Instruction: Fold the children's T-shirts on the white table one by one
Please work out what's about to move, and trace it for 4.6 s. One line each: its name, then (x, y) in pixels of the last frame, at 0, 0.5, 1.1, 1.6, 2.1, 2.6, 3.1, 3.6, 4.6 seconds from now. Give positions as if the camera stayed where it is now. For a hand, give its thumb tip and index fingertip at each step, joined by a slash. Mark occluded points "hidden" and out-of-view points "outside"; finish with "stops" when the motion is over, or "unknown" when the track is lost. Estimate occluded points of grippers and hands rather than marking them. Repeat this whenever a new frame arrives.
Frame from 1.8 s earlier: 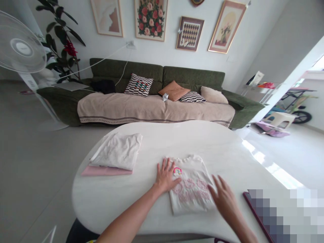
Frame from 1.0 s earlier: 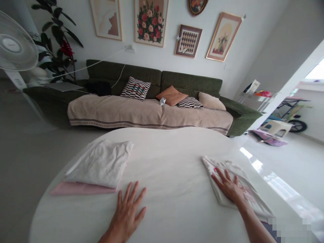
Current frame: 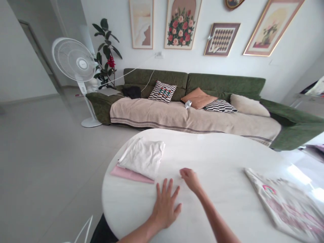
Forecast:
light grey T-shirt with blue print: (144, 157) (168, 154) (217, 219) (215, 207) outside (248, 189) outside (255, 142) (194, 184)
left hand: (182, 207)/(180, 187) (179, 204)/(179, 188) (201, 194)/(206, 180) outside/(227, 241) outside (206, 129)/(211, 125) (168, 103)/(169, 92) (191, 148)/(187, 144) (175, 216)/(186, 208)
right hand: (178, 169)/(180, 167) (182, 146)/(183, 147) outside/(223, 239) outside/(226, 225) outside unknown

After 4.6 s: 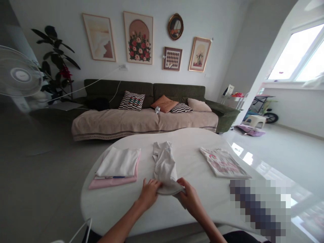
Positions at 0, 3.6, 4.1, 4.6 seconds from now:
light grey T-shirt with blue print: (166, 167) (154, 156) (174, 177) (174, 173)

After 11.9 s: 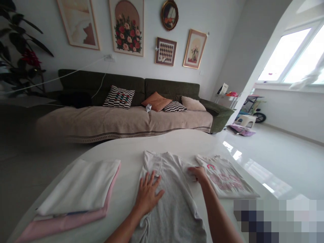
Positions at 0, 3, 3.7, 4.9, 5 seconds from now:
light grey T-shirt with blue print: (170, 197) (161, 214) (160, 242) (159, 200) (159, 199)
left hand: (163, 192)/(161, 177) (178, 193)/(174, 175) outside (144, 172)/(142, 169) (143, 172)/(142, 170)
right hand: (189, 163)/(191, 166) outside unknown

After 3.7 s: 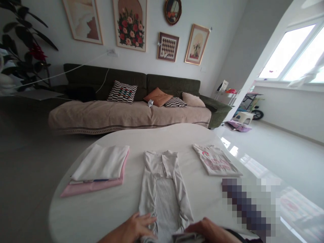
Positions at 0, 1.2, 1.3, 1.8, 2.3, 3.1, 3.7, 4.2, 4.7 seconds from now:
light grey T-shirt with blue print: (165, 196) (162, 173) (163, 173) (163, 174) (162, 172) (159, 195) (168, 192) (167, 192) (168, 184)
left hand: (145, 240)/(155, 232) (150, 153)/(149, 152) (150, 153)/(149, 152) (148, 153)/(148, 152) (157, 163)/(155, 154) (146, 170)/(146, 166) (161, 189)/(165, 186) (159, 202)/(160, 202) (160, 203)/(157, 183)

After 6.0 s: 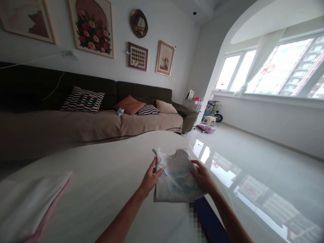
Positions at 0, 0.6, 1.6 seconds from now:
light grey T-shirt with blue print: (176, 175) (187, 169) (162, 187)
plain white T-shirt: (28, 202) (28, 202) (102, 222)
left hand: (162, 168)/(157, 158) (142, 183)/(139, 171) outside
right hand: (191, 170)/(190, 163) (174, 179)/(175, 170) outside/(101, 215)

